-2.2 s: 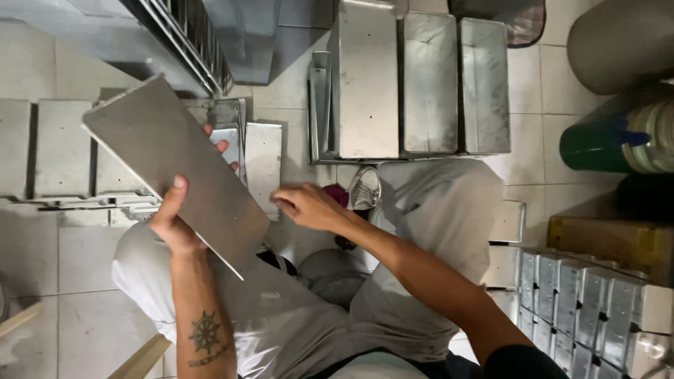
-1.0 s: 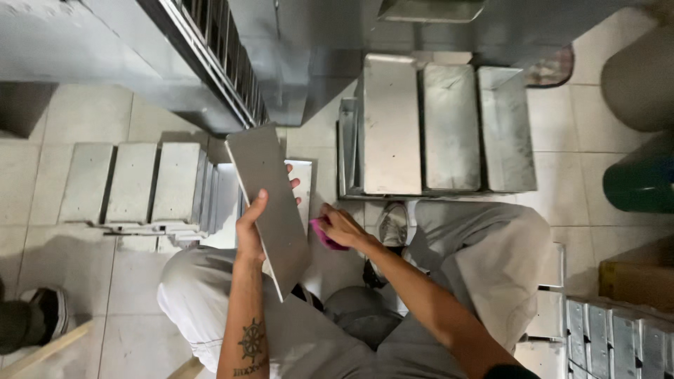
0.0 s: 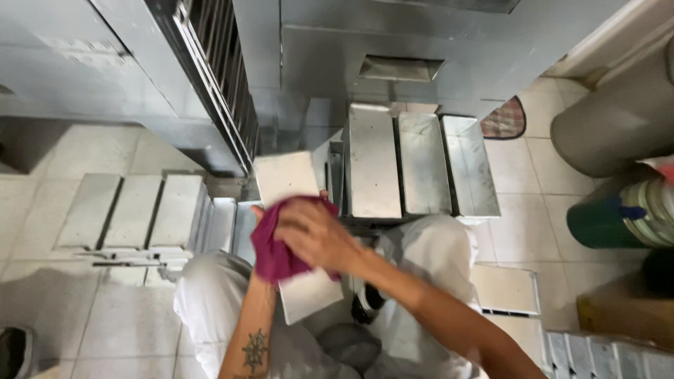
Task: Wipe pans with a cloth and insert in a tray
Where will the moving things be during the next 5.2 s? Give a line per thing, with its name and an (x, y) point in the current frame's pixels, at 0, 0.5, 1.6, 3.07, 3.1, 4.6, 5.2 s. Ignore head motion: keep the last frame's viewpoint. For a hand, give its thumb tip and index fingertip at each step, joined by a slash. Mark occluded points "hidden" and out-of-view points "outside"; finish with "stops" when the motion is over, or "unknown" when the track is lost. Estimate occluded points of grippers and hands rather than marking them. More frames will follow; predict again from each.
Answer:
flat metal pan lid: (297, 236) (303, 244) (274, 217) (273, 214) (271, 212) (259, 208) (275, 217)
magenta cloth: (286, 238) (287, 186) (294, 217) (289, 224) (289, 224) (309, 240) (290, 251)
left hand: (269, 203)/(302, 201) (274, 210)/(292, 199) (245, 218)/(264, 206) (241, 211)/(274, 189) (237, 209)/(272, 179) (248, 209)/(251, 210) (262, 201)/(269, 198)
right hand: (279, 241)/(273, 236) (284, 216)/(270, 187) (281, 248)/(285, 211) (283, 256)/(269, 230) (285, 260)/(270, 235) (307, 229)/(302, 219) (289, 262)/(282, 255)

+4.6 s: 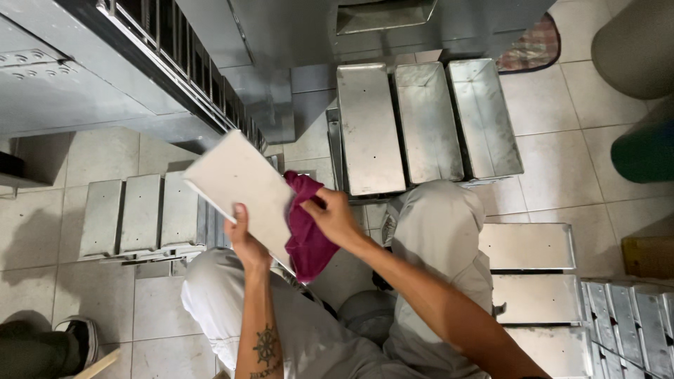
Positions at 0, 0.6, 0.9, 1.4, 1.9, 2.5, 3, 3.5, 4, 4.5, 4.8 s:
flat metal pan lid: (249, 202) (269, 208) (293, 217) (300, 221) (308, 229) (300, 223) (261, 207) (251, 198) (299, 220) (304, 223) (218, 202)
magenta cloth: (307, 228) (287, 244) (304, 215) (300, 176) (303, 174) (304, 171) (287, 194) (310, 227) (298, 178) (304, 165) (280, 231)
left hand: (236, 207)/(242, 205) (249, 196)/(262, 187) (276, 211)/(290, 201) (268, 219)/(309, 210) (302, 214)/(312, 206) (284, 228)/(303, 216) (232, 210)/(261, 188) (227, 185)/(210, 180) (275, 209)/(292, 201) (283, 217)/(310, 208) (183, 207)/(220, 168)
right hand: (304, 217)/(298, 207) (288, 255)/(281, 247) (302, 196)/(301, 188) (291, 202)/(283, 178) (297, 199)/(284, 187) (297, 208)/(288, 196) (278, 238)/(277, 227) (297, 227)/(293, 208) (289, 214)/(291, 209) (291, 214)/(281, 191) (283, 252)/(282, 263)

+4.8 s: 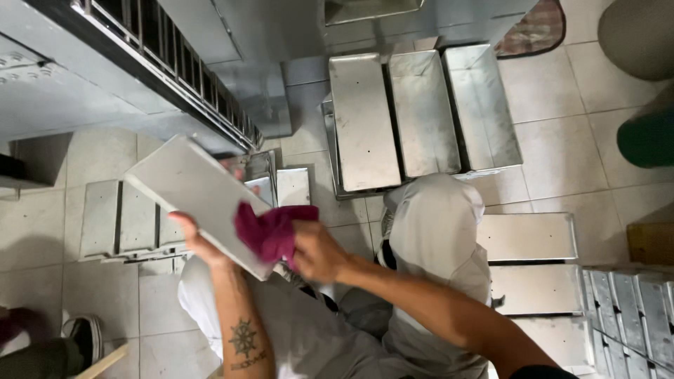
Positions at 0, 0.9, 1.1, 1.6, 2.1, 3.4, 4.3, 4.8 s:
flat metal pan lid: (206, 204) (371, 214) (400, 239) (438, 247) (446, 251) (424, 137) (422, 117) (422, 117)
magenta cloth: (271, 231) (414, 298) (433, 323) (480, 340) (498, 342) (470, 230) (371, 238) (305, 165)
left hand: (171, 211)/(207, 169) (354, 222)/(328, 186) (381, 235)/(368, 202) (411, 252)/(395, 216) (425, 263)/(404, 226) (424, 215)/(414, 165) (355, 222)/(359, 216) (299, 215)/(291, 217)
right hand: (274, 252)/(274, 263) (398, 284)/(392, 261) (420, 305)/(426, 270) (469, 291)/(473, 258) (481, 293)/(479, 260) (451, 217)/(456, 209) (368, 231)/(357, 222) (311, 200)/(303, 202)

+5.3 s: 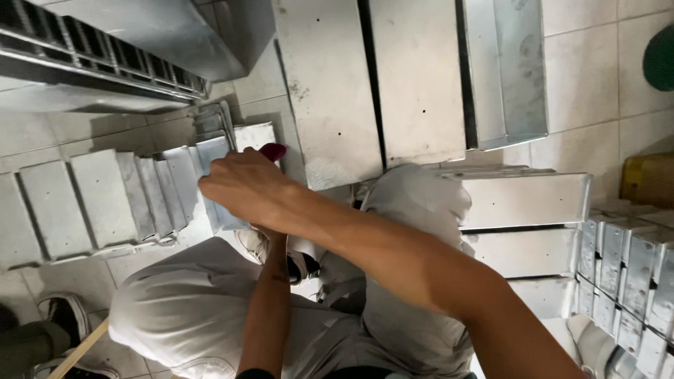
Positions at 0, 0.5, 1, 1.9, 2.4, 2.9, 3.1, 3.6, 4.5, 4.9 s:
magenta cloth: (271, 153) (217, 178) (194, 221) (218, 212) (170, 274) (156, 265) (156, 250) (174, 207) (196, 218) (208, 219)
flat metal pan lid: hidden (257, 179) (201, 202) (183, 131) (135, 205) (155, 208) (188, 217) (233, 238) (13, 292) (148, 223)
left hand: (288, 219)/(266, 202) (294, 209)/(255, 199) (240, 254)/(242, 221) (204, 192)/(219, 173) (70, 235)/(155, 164) (83, 240)/(160, 183) (132, 233)/(184, 184) (175, 248)/(244, 195) outside (95, 219)/(82, 189)
right hand: (231, 197)/(240, 208) (220, 182)/(234, 191) (184, 199)/(177, 189) (222, 172)/(228, 162) (216, 286)/(166, 295) (152, 315)/(102, 285) (146, 280)/(90, 241) (159, 235)/(116, 186) (211, 187)/(203, 187) (184, 245)/(188, 238)

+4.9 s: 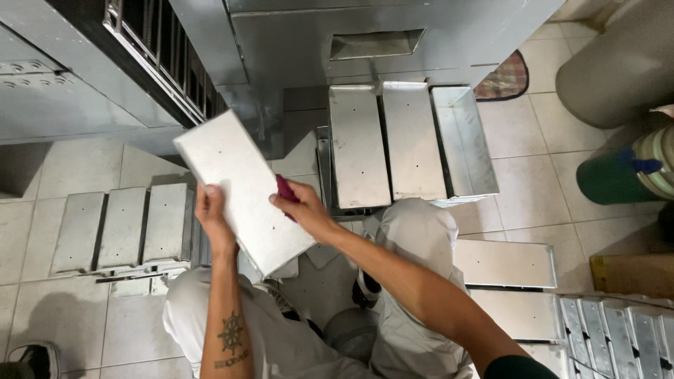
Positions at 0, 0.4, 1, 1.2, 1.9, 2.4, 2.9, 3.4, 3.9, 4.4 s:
magenta cloth: (285, 194) (258, 220) (276, 185) (282, 185) (294, 181) (255, 216) (259, 195) (256, 229) (274, 224) (259, 218)
flat metal pan lid: (245, 194) (241, 194) (279, 212) (287, 220) (284, 213) (232, 195) (249, 199) (224, 192) (213, 188) (224, 187)
left hand: (218, 183)/(207, 171) (221, 189)/(248, 174) (257, 204)/(280, 196) (272, 204)/(302, 203) (260, 210)/(291, 204) (185, 191)/(235, 200) (199, 198)/(242, 180) (187, 201)/(212, 184) (202, 201)/(223, 180) (217, 186)/(205, 168)
right hand: (267, 208)/(269, 205) (258, 242)/(242, 206) (268, 197)/(255, 164) (271, 192)/(256, 163) (286, 174)/(281, 144) (270, 245)/(230, 237) (246, 235)/(232, 198) (240, 257)/(230, 217) (258, 205)/(265, 221) (254, 242)/(251, 245)

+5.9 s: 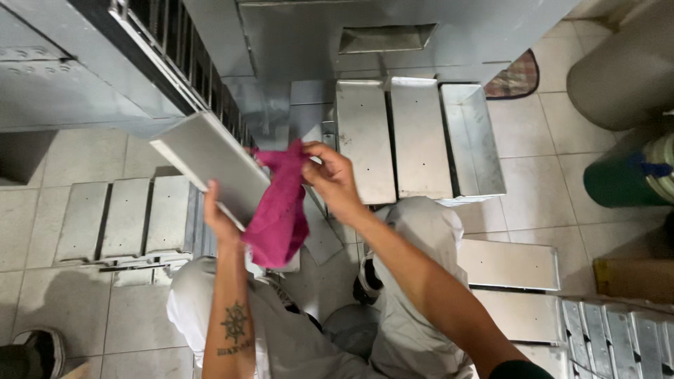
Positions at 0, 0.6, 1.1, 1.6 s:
magenta cloth: (278, 208) (283, 220) (297, 204) (265, 156)
flat metal pan lid: (219, 176) (272, 199) (166, 191) (285, 205)
left hand: (215, 181)/(229, 172) (232, 189)/(262, 169) (129, 207)/(166, 162) (255, 192)/(289, 173)
right hand: (300, 169)/(300, 157) (267, 227)/(246, 193) (299, 185)/(293, 168) (281, 191)/(267, 154)

